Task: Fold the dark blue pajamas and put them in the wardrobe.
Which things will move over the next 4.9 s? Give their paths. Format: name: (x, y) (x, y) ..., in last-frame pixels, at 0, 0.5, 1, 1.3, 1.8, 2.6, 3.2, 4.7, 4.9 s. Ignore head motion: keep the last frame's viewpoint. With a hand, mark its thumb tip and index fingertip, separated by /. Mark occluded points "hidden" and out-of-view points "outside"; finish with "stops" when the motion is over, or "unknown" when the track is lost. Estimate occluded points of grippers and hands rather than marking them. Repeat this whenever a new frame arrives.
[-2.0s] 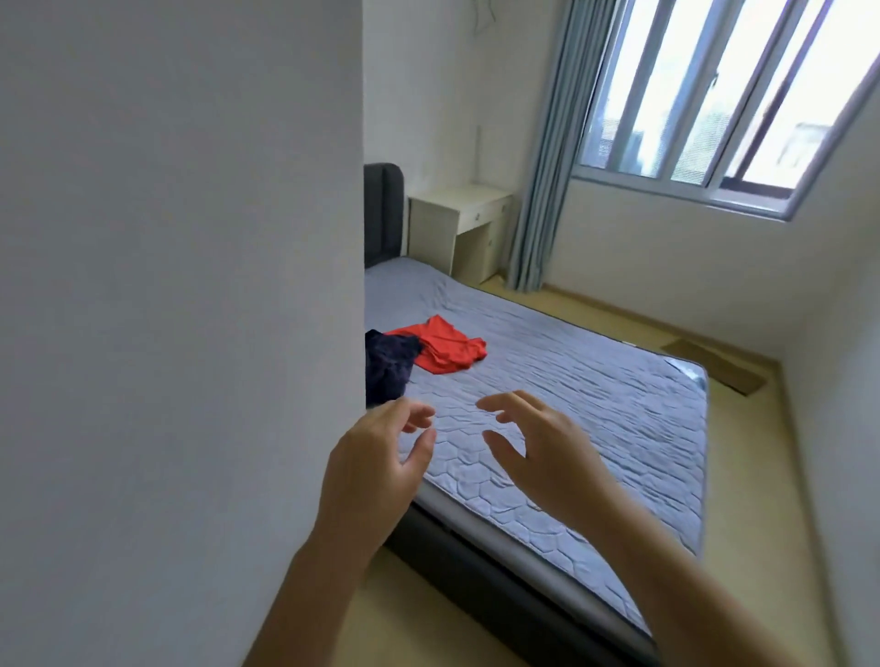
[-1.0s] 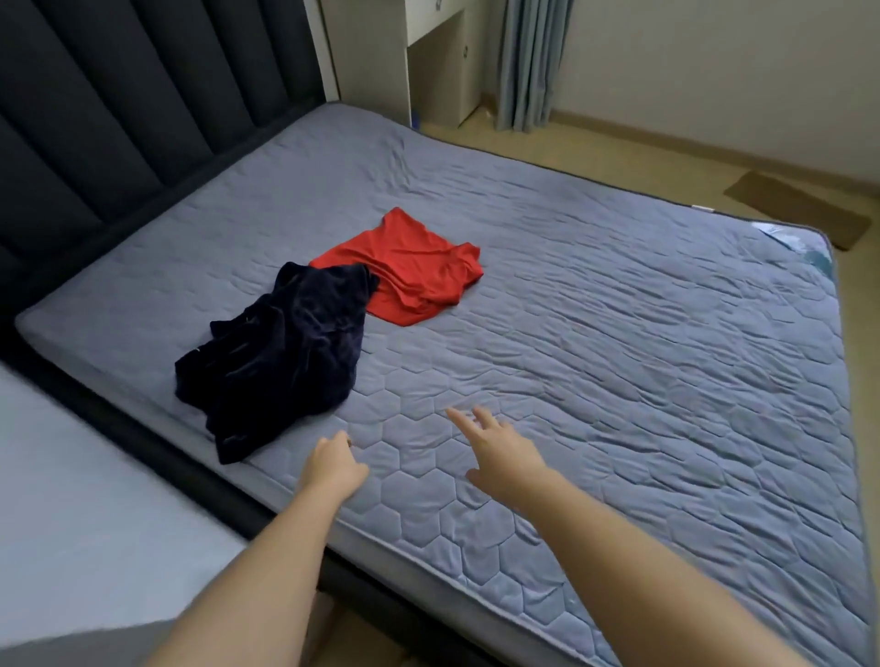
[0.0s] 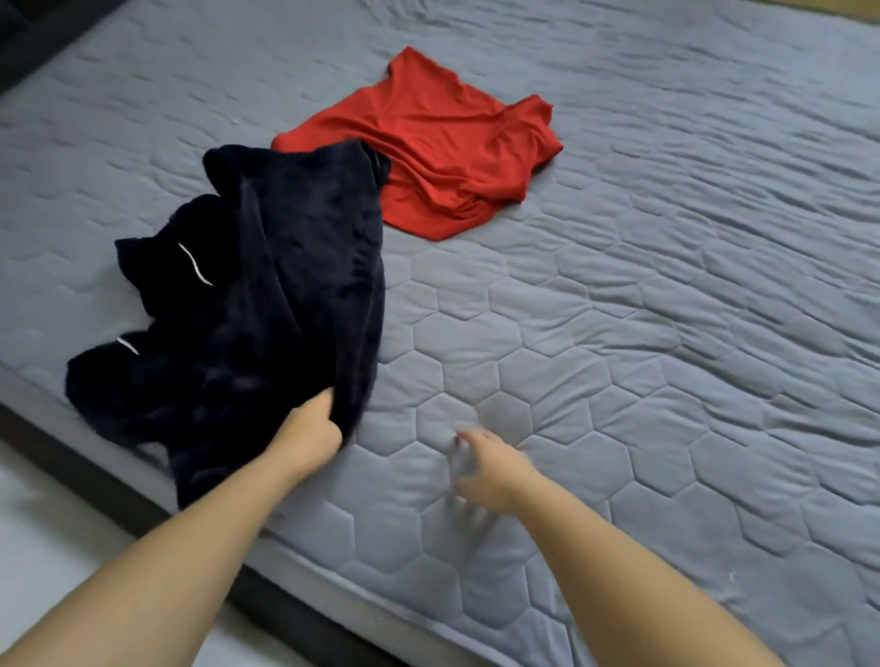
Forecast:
dark blue velvet pajama top: (254, 319) (492, 499) hidden hidden hidden hidden hidden hidden hidden
left hand: (321, 425)/(343, 385) (572, 591)/(577, 588) unknown
right hand: (457, 476)/(457, 426) (612, 463)/(587, 436) unknown

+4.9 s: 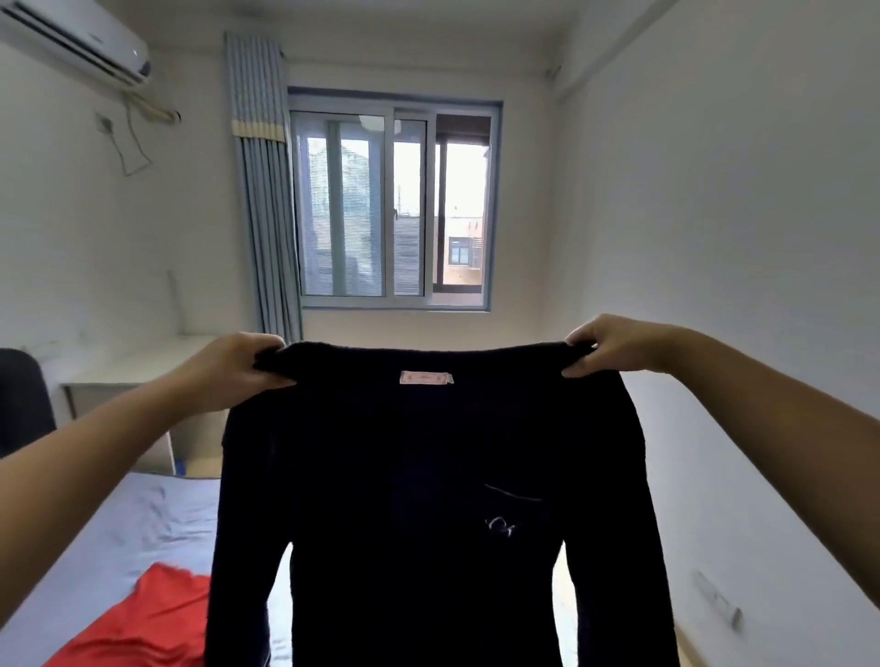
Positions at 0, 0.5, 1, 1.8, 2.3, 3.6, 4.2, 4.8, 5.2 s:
dark blue velvet pajama top: (433, 516) (430, 554) (415, 567) outside outside outside outside outside outside
left hand: (292, 379)/(272, 376) (291, 435)/(307, 430) (305, 428)/(302, 431) outside outside outside outside outside outside
right hand: (561, 373)/(558, 373) (559, 409)/(550, 418) (504, 412)/(508, 420) outside outside outside outside outside outside

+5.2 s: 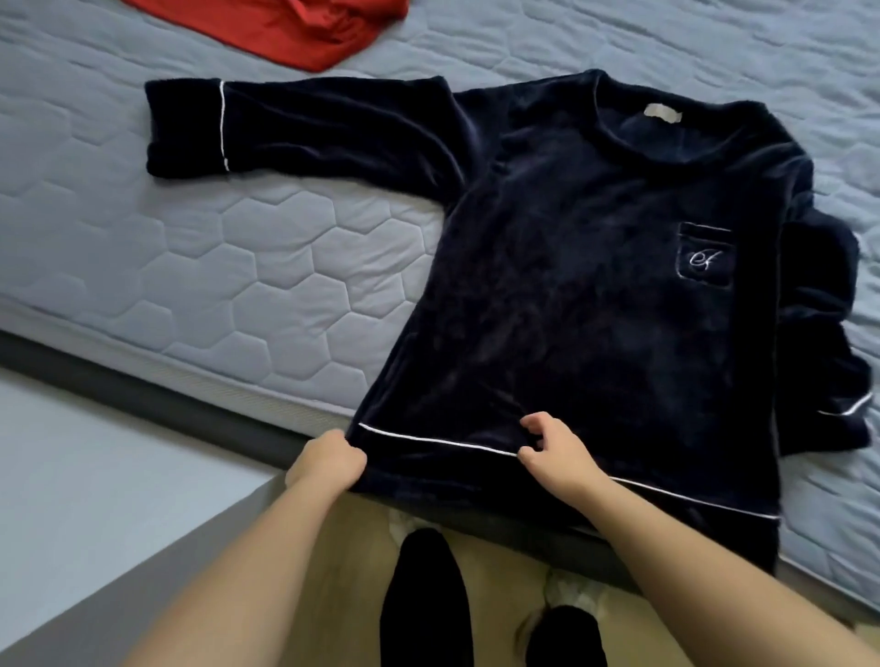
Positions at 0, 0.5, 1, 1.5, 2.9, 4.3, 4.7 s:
dark blue velvet pajama top: (598, 309) (604, 317) (641, 327) (644, 324) (762, 257) (637, 365) (676, 337)
left hand: (349, 454)/(347, 451) (547, 470)/(558, 417) (652, 519)/(663, 462) (776, 402)/(768, 360) (854, 219)/(846, 180) (707, 584)/(729, 519) (794, 530)/(767, 511)
right hand: (521, 445)/(522, 416) (746, 539)/(786, 524) (795, 578)/(801, 543) (829, 397)/(832, 373) outside (783, 594)/(779, 588) outside/(866, 482)

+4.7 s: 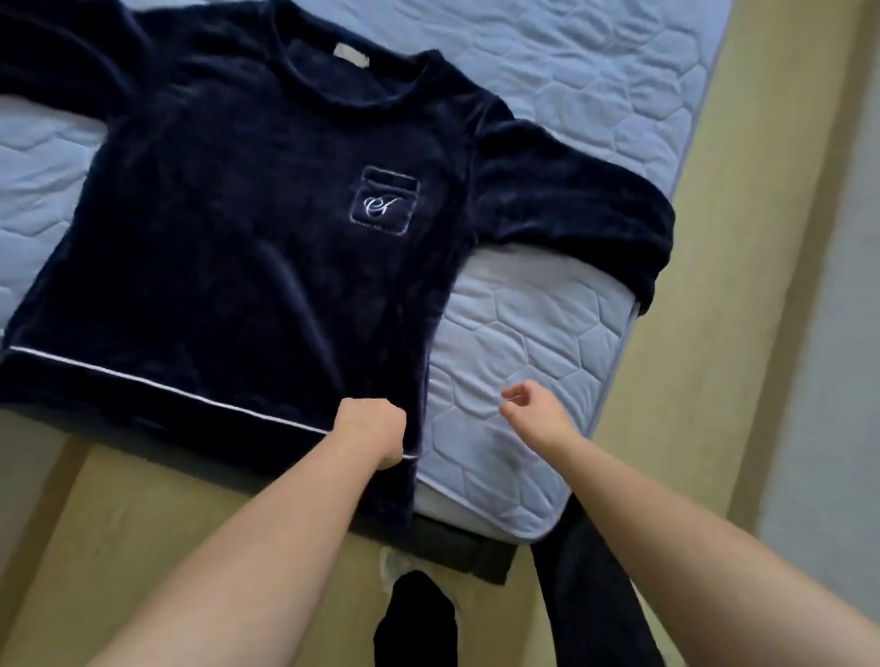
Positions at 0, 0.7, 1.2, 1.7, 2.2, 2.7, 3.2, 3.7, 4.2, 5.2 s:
dark blue velvet pajama top: (268, 241) (416, 193) (388, 206) (419, 192) (444, 191) (507, 129) (488, 113) (458, 194) (429, 213) (439, 201)
left hand: (392, 432)/(393, 421) (535, 201)/(533, 210) (535, 189)/(500, 220) (564, 223)/(552, 224) (573, 232)/(574, 272) (639, 149)/(629, 150) (572, 178)/(566, 156) (565, 224)/(553, 188) (618, 248)/(611, 214) (590, 262)/(573, 223)
right hand: (504, 404)/(502, 396) (674, 253)/(679, 254) (723, 285)/(724, 275) (787, 302)/(779, 306) (778, 277)/(767, 279) (786, 279)/(789, 292) (768, 270)/(743, 282) (739, 298)/(736, 277) (697, 266)/(698, 243) (716, 256)/(718, 257)

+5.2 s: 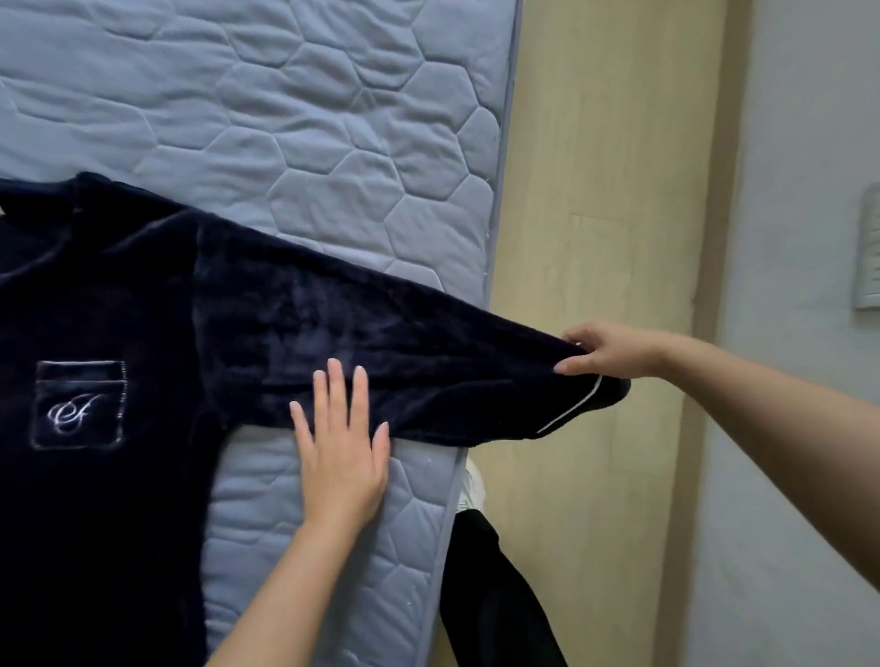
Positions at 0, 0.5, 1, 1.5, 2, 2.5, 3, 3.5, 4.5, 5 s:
dark blue velvet pajama top: (103, 447) outside outside outside outside outside outside (14, 493) (42, 459) (42, 459)
left hand: (385, 425)/(357, 372) (611, 552)/(483, 379) outside outside (127, 494)/(144, 481) (198, 412)/(226, 408) outside outside outside outside
right hand: (553, 368)/(558, 368) (534, 316)/(508, 360) outside (12, 548)/(8, 525) (163, 351)/(148, 296) (182, 232)/(201, 216) (133, 410)/(93, 355) (133, 546)/(148, 480) outside outside

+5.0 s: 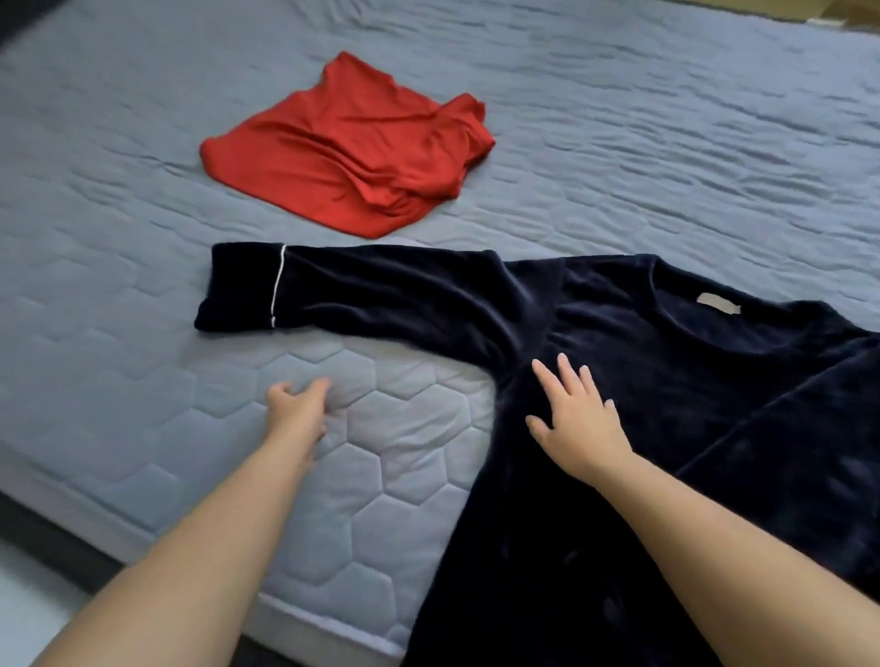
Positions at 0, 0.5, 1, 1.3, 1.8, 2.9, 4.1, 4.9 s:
dark blue velvet pajama top: (660, 474) (596, 404) (581, 353) (616, 370) (665, 542) (652, 480) (643, 514) (697, 539)
left hand: (326, 379)/(301, 381) (183, 346)/(186, 343) (195, 314)/(193, 325) (320, 253)/(319, 235) (757, 560)/(796, 569) (525, 376)/(541, 379) (705, 517)/(692, 515) (666, 629)/(634, 574)
right hand: (530, 413)/(540, 357) (468, 322)/(481, 291) (443, 319)/(455, 291) (421, 236)/(422, 249) outside (560, 278)/(569, 294) (833, 579)/(873, 597) outside

